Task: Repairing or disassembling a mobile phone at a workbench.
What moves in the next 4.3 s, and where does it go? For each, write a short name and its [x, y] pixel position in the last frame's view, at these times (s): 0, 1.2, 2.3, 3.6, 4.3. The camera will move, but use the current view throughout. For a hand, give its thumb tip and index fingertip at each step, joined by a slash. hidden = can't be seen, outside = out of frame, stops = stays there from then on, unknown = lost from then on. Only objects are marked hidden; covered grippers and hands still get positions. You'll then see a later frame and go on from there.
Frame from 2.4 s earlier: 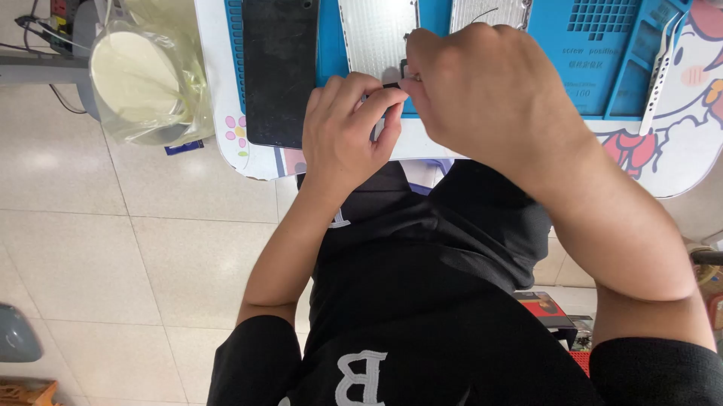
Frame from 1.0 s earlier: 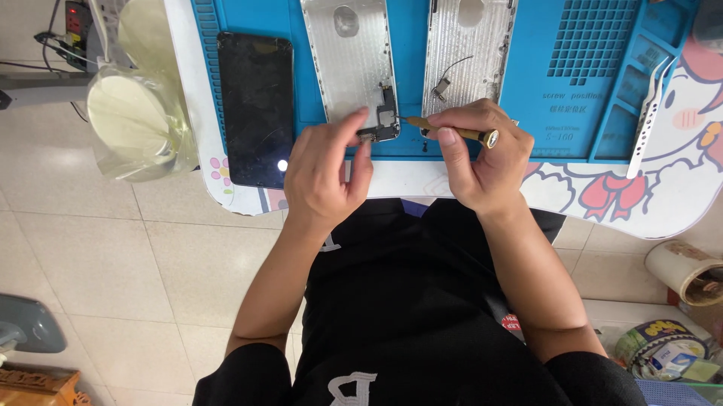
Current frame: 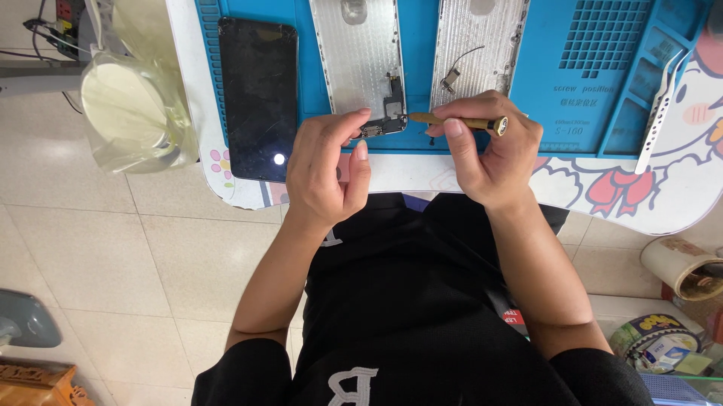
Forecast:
gold precision screwdriver: [454, 122] [494, 179] [527, 81] [512, 97] [576, 50]
small silver phone component with thin black cable: [451, 79] [451, 79] [451, 79] hidden [393, 134]
left hand: [363, 142]/[363, 112] [380, 153]/[389, 134] [389, 161]/[396, 146] [459, 108]/[458, 45] [402, 136]/[405, 124]
right hand: [447, 117]/[451, 117] [485, 177]/[486, 168] [512, 89]/[521, 76] [463, 106]/[482, 87] [545, 53]/[540, 49]

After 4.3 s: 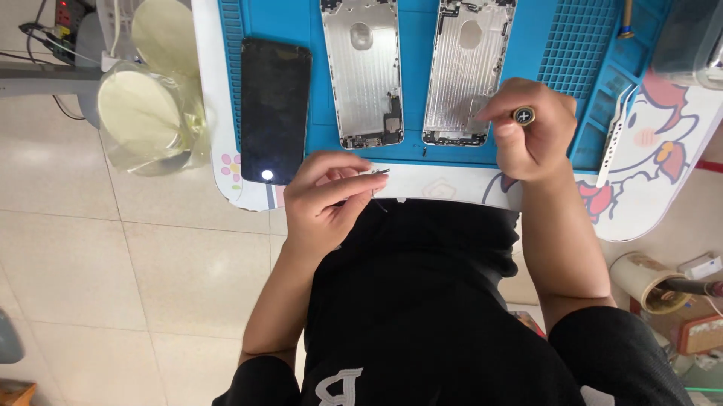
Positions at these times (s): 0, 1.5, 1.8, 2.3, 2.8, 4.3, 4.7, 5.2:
gold precision screwdriver: [520, 116] [464, 166] [445, 169] [437, 168] [438, 165] [429, 169] stops
small silver phone component with thin black cable: [371, 175] [414, 159] [399, 171] [359, 152] [355, 124] stops
left hand: [379, 182]/[381, 174] [406, 190]/[404, 163] [397, 194]/[394, 170] [360, 173]/[353, 145] [355, 144]/[352, 118] [358, 147]/[355, 121] [358, 144]/[354, 121] [350, 140]/[352, 118]
right hand: [496, 118]/[493, 111] [414, 162]/[427, 150] [402, 166]/[409, 157] [400, 167]/[404, 154] [411, 152]/[406, 150] [411, 159]/[402, 154] stops

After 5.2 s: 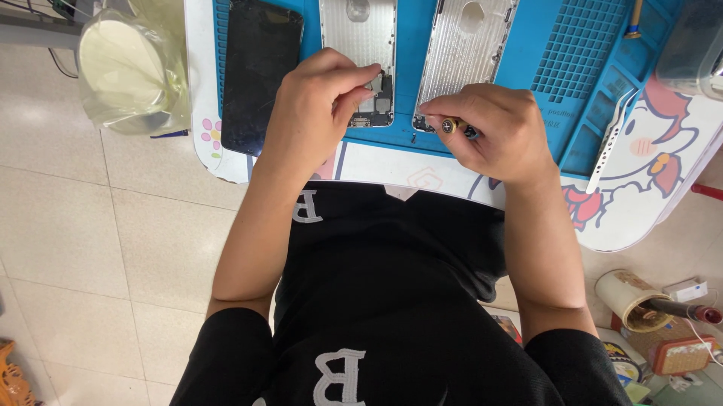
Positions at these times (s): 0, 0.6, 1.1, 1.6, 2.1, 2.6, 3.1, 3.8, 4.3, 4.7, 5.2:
gold precision screwdriver: [453, 125] [455, 125] [453, 125] [453, 125] [453, 126] [453, 128] [453, 128] [528, 126] [401, 117] [391, 121] [414, 57]
left hand: [372, 94]/[378, 69] [373, 88]/[377, 72] [378, 89]/[378, 78] [378, 94]/[382, 81] [380, 92]/[380, 80] [384, 93]/[380, 82] [383, 96]/[377, 86] [382, 95]/[378, 86] [377, 95]/[374, 87] [371, 96]/[369, 89] [371, 99]/[367, 91]
right hand: [440, 114]/[429, 106] [439, 114]/[431, 109] [441, 116]/[429, 111] [437, 113]/[429, 108] [439, 116]/[434, 113] [439, 116]/[433, 114] [438, 116]/[433, 114] [505, 105]/[491, 103] [406, 108]/[401, 111] [393, 103]/[407, 109] [419, 59]/[416, 58]

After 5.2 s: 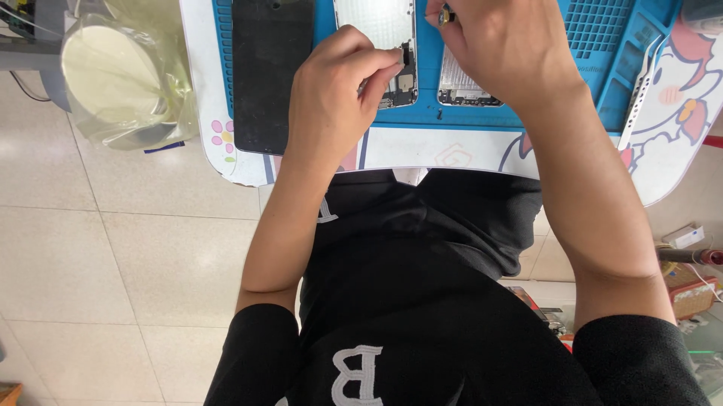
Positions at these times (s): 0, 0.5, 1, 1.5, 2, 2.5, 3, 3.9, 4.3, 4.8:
gold precision screwdriver: [446, 16] [471, 7] outside outside [532, 1] [524, 11] [529, 10] [544, 13] [536, 17] [530, 24]
small silver phone component with thin black cable: [399, 59] [400, 57] [411, 52] stops
left hand: [401, 67]/[398, 59] [400, 65]/[395, 58] [413, 62]/[410, 51] [418, 62]/[414, 52] [430, 51]/[424, 16] [461, 45]/[455, 7] [455, 40]/[451, 20] [443, 27]/[447, 13] [451, 36]/[449, 21] [456, 38]/[453, 22]

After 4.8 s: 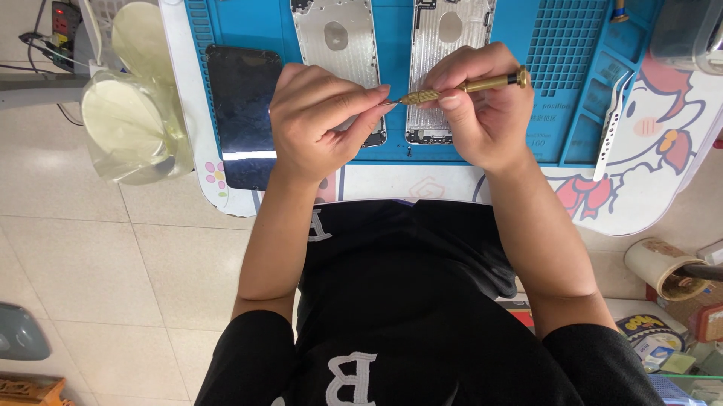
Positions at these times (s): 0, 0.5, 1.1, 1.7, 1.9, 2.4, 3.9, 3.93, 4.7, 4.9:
gold precision screwdriver: [461, 89] [460, 90] [460, 90] [473, 84] [463, 87] [454, 85] [434, 86] [435, 86] [426, 95] [426, 94]
left hand: [392, 103]/[384, 93] [393, 105]/[382, 99] [394, 114]/[379, 76] [348, 105]/[348, 94] [354, 106]/[356, 90] [362, 113]/[360, 97] [365, 114]/[364, 106] stops
right hand: [443, 95]/[453, 78] [440, 94]/[451, 78] [445, 95]/[455, 78] [468, 77]/[468, 75] [456, 78]/[458, 74] [444, 79]/[447, 75] [410, 90]/[416, 87] [411, 90]/[416, 88] [406, 98]/[408, 94] [406, 97]/[408, 93]

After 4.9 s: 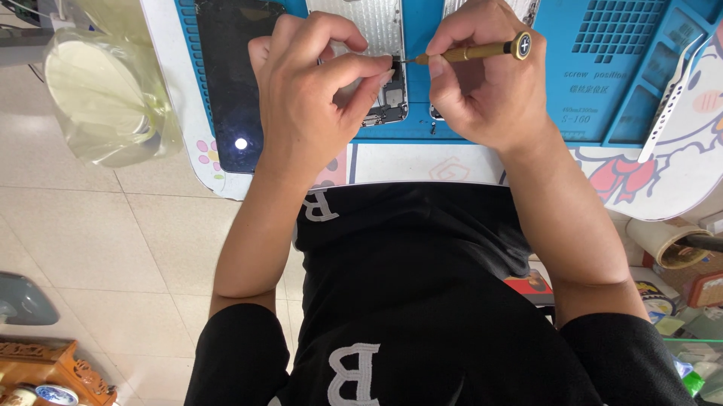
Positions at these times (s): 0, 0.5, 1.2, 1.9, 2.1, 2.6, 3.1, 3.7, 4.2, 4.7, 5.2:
gold precision screwdriver: [468, 53] [469, 31] [451, 29] [465, 47] [468, 41] [456, 33] [453, 35] [448, 34] [444, 39] [442, 40] [446, 35]
left hand: [385, 77]/[386, 70] [388, 77]/[386, 69] [392, 78]/[390, 70] [391, 85]/[395, 69] [389, 89]/[392, 65] [387, 92]/[387, 60] [394, 94]/[387, 70] [394, 94]/[386, 70] [389, 93]/[386, 70] [374, 83]/[368, 75] [378, 79]/[370, 73]
right hand: [440, 57]/[445, 51] [492, 9]/[462, 30] [454, 13]/[450, 25] [440, 58]/[445, 64] [449, 49]/[451, 56] [456, 39]/[449, 40] [435, 46]/[438, 44] [452, 37]/[442, 41] [472, 33]/[453, 34] [467, 33]/[452, 37] [453, 33]/[443, 38]

